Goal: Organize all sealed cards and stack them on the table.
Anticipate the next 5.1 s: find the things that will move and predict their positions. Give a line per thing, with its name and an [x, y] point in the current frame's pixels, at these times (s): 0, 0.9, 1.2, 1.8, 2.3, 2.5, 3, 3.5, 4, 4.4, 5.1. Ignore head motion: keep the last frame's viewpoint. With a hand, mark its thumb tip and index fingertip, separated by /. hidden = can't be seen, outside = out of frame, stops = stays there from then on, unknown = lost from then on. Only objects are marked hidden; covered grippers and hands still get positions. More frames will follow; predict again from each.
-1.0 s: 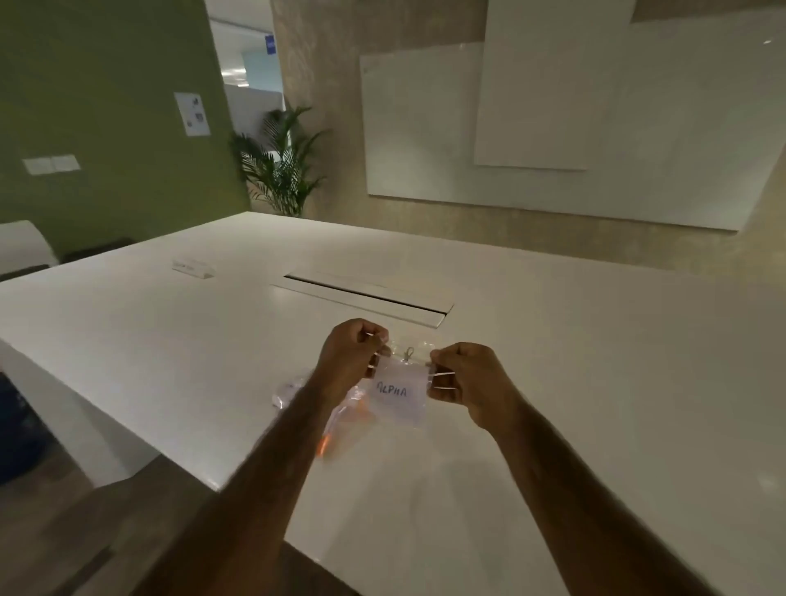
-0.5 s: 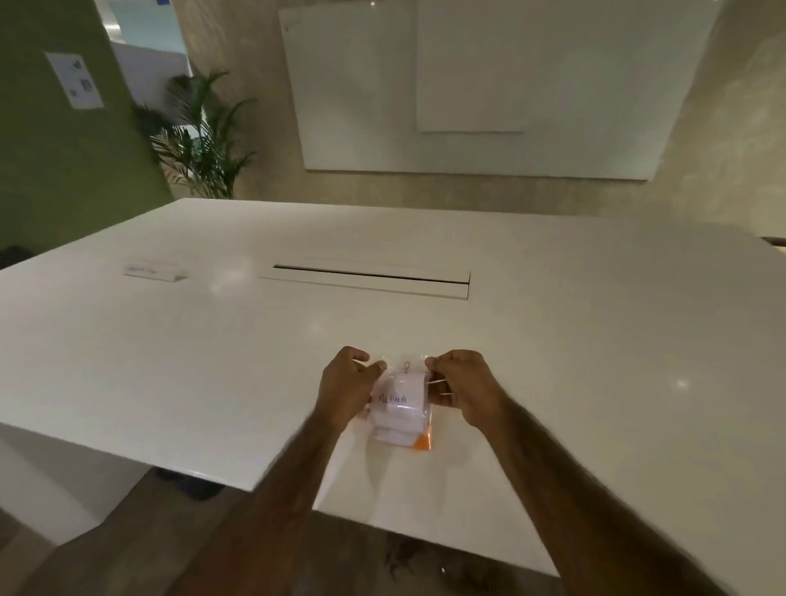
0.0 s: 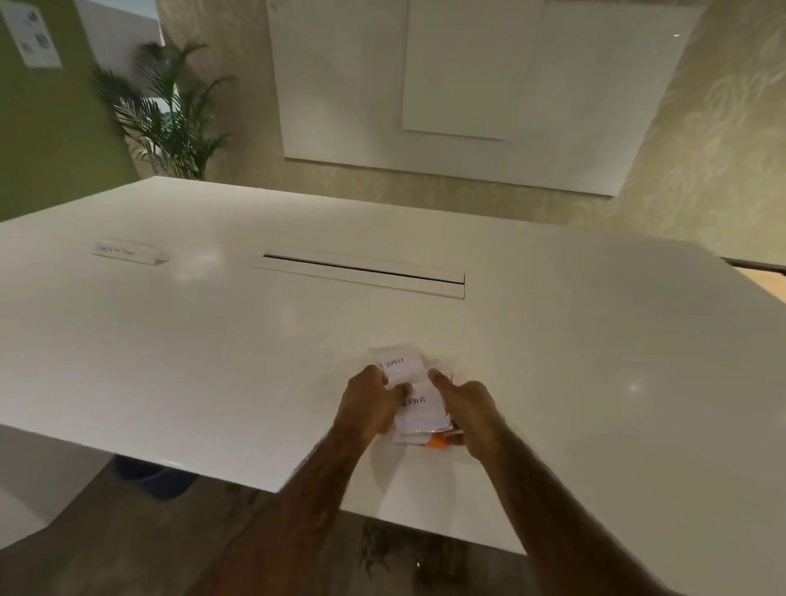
clear plastic bag with ALPHA card: [421, 404] [441, 369] [436, 369] [429, 374] [429, 375] [427, 383] [436, 388] [433, 397] [373, 370] [203, 347] [16, 272]
clear plastic bag with white labelled card: [400, 365] [402, 365] [402, 362] [374, 353] [378, 384] [378, 385] [368, 374] [415, 369] [354, 350] [186, 325] [9, 250]
left hand: [406, 384]/[388, 382] [394, 342]/[370, 353] [397, 344]/[375, 351] [367, 350]/[362, 348] [378, 376]/[373, 381] [390, 381]/[383, 387] [372, 359]/[370, 365] [408, 351]/[412, 364] [344, 330]/[345, 343] [165, 305]/[170, 320] outside/[7, 247]
right hand: [433, 375]/[439, 395] [441, 352]/[447, 359] [440, 354]/[445, 364] [431, 365]/[438, 368] [428, 369]/[438, 370] [428, 377]/[436, 377] [434, 382]/[440, 379] [442, 340]/[427, 368] [355, 323]/[352, 345] [177, 297]/[181, 317] [14, 226]/[2, 243]

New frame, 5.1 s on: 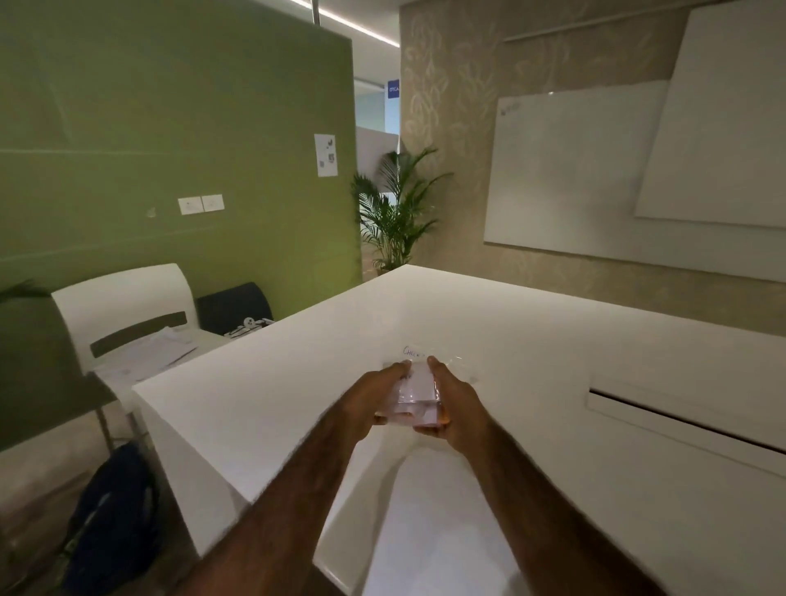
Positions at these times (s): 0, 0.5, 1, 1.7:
clear plastic bag with ALPHA card: [421, 415] [374, 377] [386, 382] [405, 389]
clear plastic bag with white labelled card: [415, 386] [373, 355] [385, 361] [380, 366]
left hand: [408, 366]/[412, 382] [367, 340]/[367, 353] [379, 347]/[380, 360] [375, 350]/[372, 369]
right hand: [428, 361]/[413, 379] [393, 336]/[378, 351] [406, 367]/[400, 371] [415, 364]/[432, 386]

